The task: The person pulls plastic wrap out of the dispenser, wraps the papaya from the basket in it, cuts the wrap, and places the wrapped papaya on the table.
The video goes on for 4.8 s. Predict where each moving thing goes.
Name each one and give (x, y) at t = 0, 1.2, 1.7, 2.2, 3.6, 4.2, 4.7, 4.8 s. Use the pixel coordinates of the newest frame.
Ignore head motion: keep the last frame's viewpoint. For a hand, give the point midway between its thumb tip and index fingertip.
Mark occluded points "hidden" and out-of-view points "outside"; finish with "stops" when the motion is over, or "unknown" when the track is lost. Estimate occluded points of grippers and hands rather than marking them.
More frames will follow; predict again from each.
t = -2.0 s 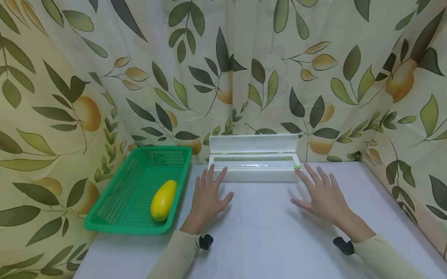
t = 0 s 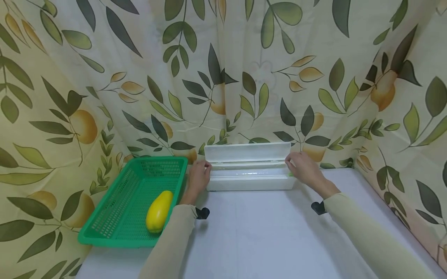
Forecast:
clear plastic wrap sheet: (249, 170) (249, 159) (250, 158) (250, 154) (252, 154) (253, 155) (254, 159) (254, 161)
left hand: (219, 167) (215, 150) (213, 144) (210, 139) (203, 136) (198, 138) (196, 146) (195, 149)
right hand: (294, 163) (301, 148) (304, 141) (307, 135) (323, 130) (331, 133) (337, 142) (339, 146)

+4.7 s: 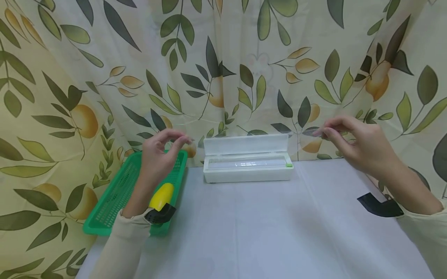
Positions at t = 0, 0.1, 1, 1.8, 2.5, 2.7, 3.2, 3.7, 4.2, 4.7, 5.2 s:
clear plastic wrap sheet: (251, 149) (251, 151) (252, 171) (254, 207) (251, 213) (251, 214) (250, 214) stops
left hand: (195, 138) (194, 140) (194, 179) (205, 240) (211, 255) (211, 257) (213, 262) (212, 258) (212, 253) (209, 226) (185, 186)
right hand: (331, 131) (333, 135) (337, 170) (330, 241) (310, 253) (307, 257) stops

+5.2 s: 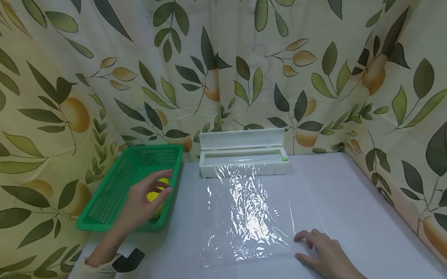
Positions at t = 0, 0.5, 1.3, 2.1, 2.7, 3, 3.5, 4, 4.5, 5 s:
yellow papaya: (156, 195) (156, 195) (157, 198) (157, 199) (153, 189) (147, 169) (159, 153) (192, 150) (229, 168) (242, 193)
left hand: (180, 181) (165, 167) (170, 186) (172, 189) (167, 180) (157, 161) (166, 147) (201, 146) (240, 166) (256, 192)

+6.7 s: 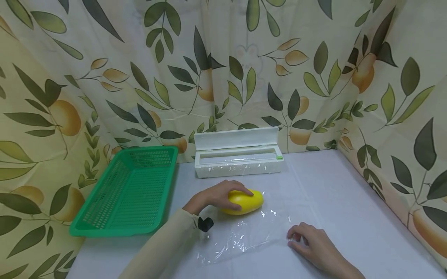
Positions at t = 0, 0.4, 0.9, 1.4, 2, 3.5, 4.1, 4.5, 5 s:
clear plastic wrap sheet: (243, 221) (244, 222) (244, 221) (243, 221) (243, 220) (242, 193) (241, 191) stops
left hand: (254, 202) (253, 202) (230, 218) (214, 257) (209, 258) (211, 186) (213, 183) (210, 188) (210, 192)
right hand: (295, 241) (297, 241) (296, 241) (299, 245) (302, 244) (290, 189) (284, 186) (285, 190) (284, 193)

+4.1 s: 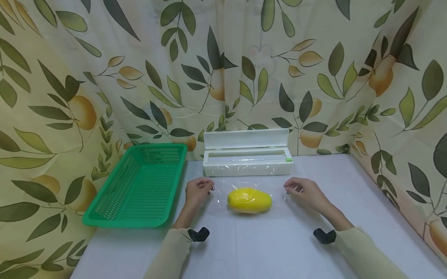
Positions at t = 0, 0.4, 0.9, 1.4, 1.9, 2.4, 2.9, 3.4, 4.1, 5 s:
left hand: (221, 182) (218, 187) (217, 191) (218, 191) (218, 191) (217, 191) (223, 184) (253, 199) (249, 200) (248, 187)
right hand: (293, 189) (294, 193) (293, 196) (293, 196) (293, 195) (293, 196) (286, 191) (266, 198) (267, 200) (266, 188)

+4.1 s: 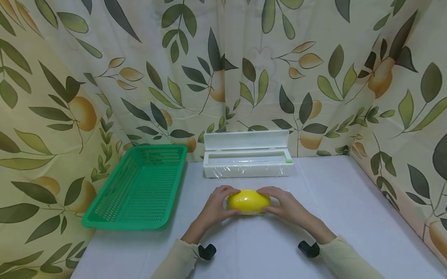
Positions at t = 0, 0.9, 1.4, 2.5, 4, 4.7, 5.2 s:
yellow papaya: (249, 201) (249, 195) (248, 192) (248, 186) (249, 180) stops
clear plastic wrap sheet: (249, 195) (248, 190) (248, 188) (248, 182) (249, 177) stops
left hand: (249, 201) (248, 188) (248, 188) (248, 184) (251, 178) stops
right hand: (267, 201) (266, 189) (267, 189) (265, 184) (266, 178) (267, 176) (274, 171)

